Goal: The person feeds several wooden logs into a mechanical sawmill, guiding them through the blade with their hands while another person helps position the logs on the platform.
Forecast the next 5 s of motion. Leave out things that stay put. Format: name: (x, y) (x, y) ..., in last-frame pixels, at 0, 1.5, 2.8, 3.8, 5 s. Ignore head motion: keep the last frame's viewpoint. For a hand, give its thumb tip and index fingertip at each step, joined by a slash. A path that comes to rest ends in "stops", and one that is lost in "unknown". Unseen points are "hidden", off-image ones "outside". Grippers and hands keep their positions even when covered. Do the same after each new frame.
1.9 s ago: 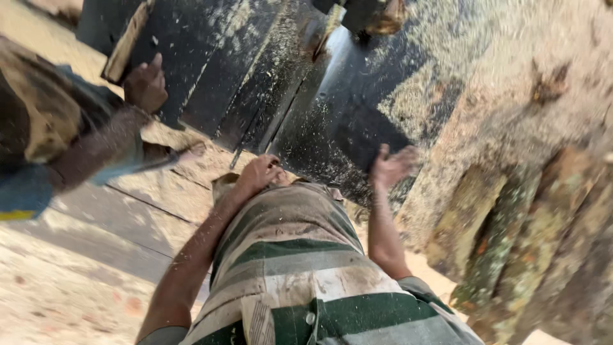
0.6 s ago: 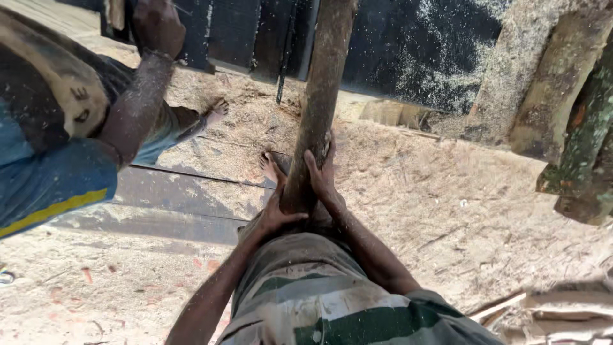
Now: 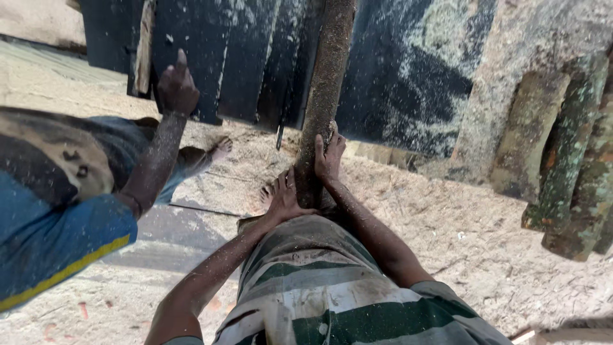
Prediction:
long brown log: (327, 86) (330, 43) hidden (352, 177) (319, 120)
left hand: (315, 212)/(288, 165) (326, 87)/(299, 48) (256, 238)/(248, 237) (312, 273)/(304, 249) (303, 209)/(283, 179)
right hand: (318, 137)/(334, 125) (344, 47)/(351, 36) (354, 170)/(369, 151) (308, 232)/(344, 214) (294, 150)/(335, 135)

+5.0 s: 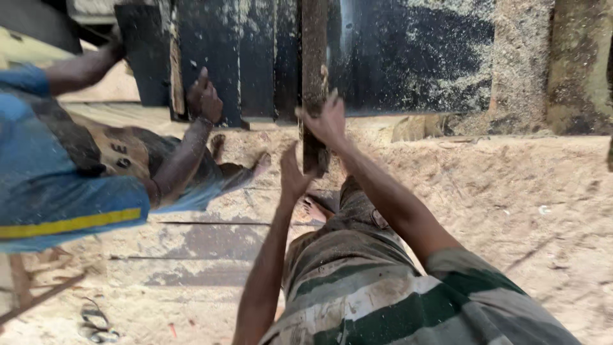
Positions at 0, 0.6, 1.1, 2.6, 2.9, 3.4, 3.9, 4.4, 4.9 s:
long brown log: (314, 77) (314, 61) (296, 34) hidden hidden hidden hidden hidden hidden
short pale log: (578, 65) (578, 65) hidden (543, 105) (441, 96) (404, 80) (419, 49) (407, 38) (408, 65)
left hand: (322, 168)/(294, 143) (308, 139)/(306, 121) (284, 58)/(279, 40) (345, 208)/(333, 201) (376, 172)/(358, 163) (408, 150)/(398, 150) (386, 115)/(373, 133) (421, 100)/(398, 90) (426, 149)/(383, 129)
right hand: (298, 113)/(337, 88) (298, 96)/(332, 80) (328, 89)/(346, 60) (520, 111)/(577, 91) (440, 134)/(445, 107) (412, 139)/(423, 126) (428, 100)/(422, 104) (418, 75)/(422, 84) (412, 117)/(421, 105)

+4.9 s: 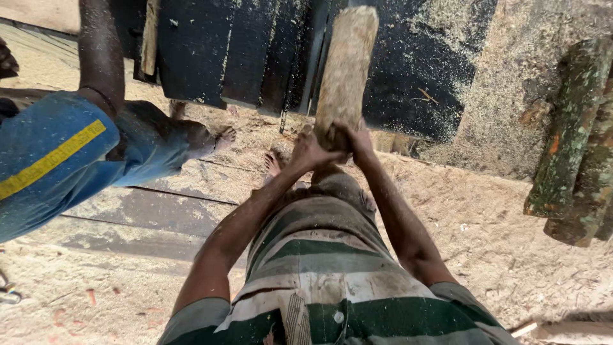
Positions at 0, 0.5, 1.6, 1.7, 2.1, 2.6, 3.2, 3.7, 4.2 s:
short pale log: (346, 77) (338, 64) outside outside outside outside outside outside outside
left hand: (345, 158)/(312, 131) (333, 148)/(303, 109) (347, 35)/outside (342, 41)/outside (324, 18)/outside (316, 4)/outside (270, 140)/(265, 136) (285, 180)/(280, 172) (351, 162)/(337, 133)
right hand: (338, 125)/(351, 118) (328, 108)/(342, 102) outside outside outside outside outside (428, 76)/(467, 68) (419, 88)/(413, 95)

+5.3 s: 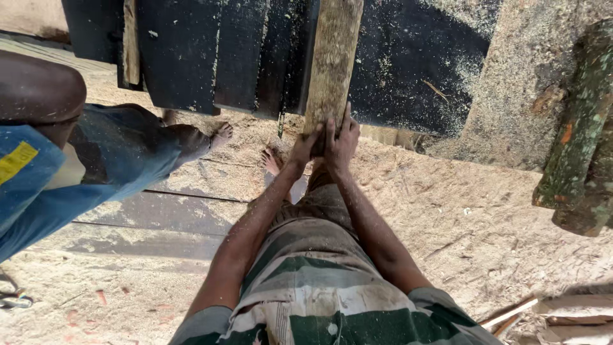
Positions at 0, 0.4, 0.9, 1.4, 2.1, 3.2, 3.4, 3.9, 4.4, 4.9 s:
short pale log: (332, 67) (328, 46) (332, 19) outside outside hidden hidden (351, 38) (296, 24) (296, 10)
dark flat metal bar: (287, 69) (287, 69) (287, 69) hidden hidden (235, 83) (170, 74) (186, 27) stops
left hand: (316, 130)/(324, 136) (321, 108)/(323, 123) (324, 64)/(300, 83) (333, 31)/(297, 53) (336, 12)/(310, 38) (238, 172)/(229, 168) (192, 145)/(183, 145) (257, 153)/(234, 135) (279, 105)/(269, 86) (279, 65)/(271, 43)
right hand: (332, 123)/(351, 106) (329, 100)/(345, 82) (337, 54)/(353, 38) (334, 24)/(349, 3) (333, 0)/outside (362, 91)/(389, 68) (365, 89)/(390, 72) (331, 58)/(375, 39) (268, 71)/(312, 46) (272, 30)/(317, 12)

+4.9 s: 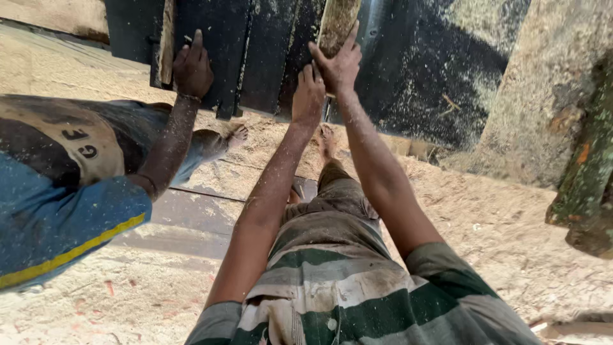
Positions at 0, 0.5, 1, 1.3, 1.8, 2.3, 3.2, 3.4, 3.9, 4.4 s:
short pale log: (338, 29) (337, 20) (337, 2) (343, 4) hidden hidden hidden hidden hidden hidden
green mossy log: (586, 149) (586, 149) (586, 149) (586, 149) (586, 149) (586, 149) (447, 168) (422, 161) (413, 158) (395, 133)
left hand: (319, 84)/(311, 64) (320, 81)/(319, 51) (325, 33)/(317, 17) (310, 123)/(308, 103) (272, 238)/(270, 236) (281, 182)/(278, 178) (332, 215)/(324, 199) (387, 231)/(377, 216) (408, 237)/(395, 211) (382, 240)/(374, 221)
right hand: (312, 49)/(359, 25) (357, 58)/(352, 54) (363, 14)/(362, 15) (398, 91)/(427, 71) (480, 187)/(492, 198) (517, 164)/(537, 164) (480, 212)/(492, 194) (452, 228)/(429, 214) (397, 210)/(410, 190) (368, 221)/(383, 194)

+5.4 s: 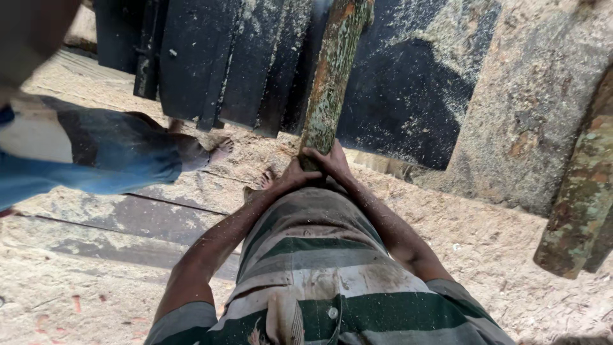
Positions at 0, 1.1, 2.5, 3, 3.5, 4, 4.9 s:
green mossy log: (332, 77) outside hidden hidden (374, 78) (306, 127) (311, 65)
left hand: (319, 176)/(309, 162) (355, 49)/(319, 45) (265, 181)/(259, 178) (264, 188)/(254, 184) (267, 189)/(259, 182) (300, 224)/(296, 193) (307, 176)/(285, 128)
right hand: (306, 149)/(325, 139) (351, 14)/(359, 18) outside (461, 147)/(477, 157) (383, 78)/(412, 72) (297, 171)/(331, 150) (304, 121)/(328, 109)

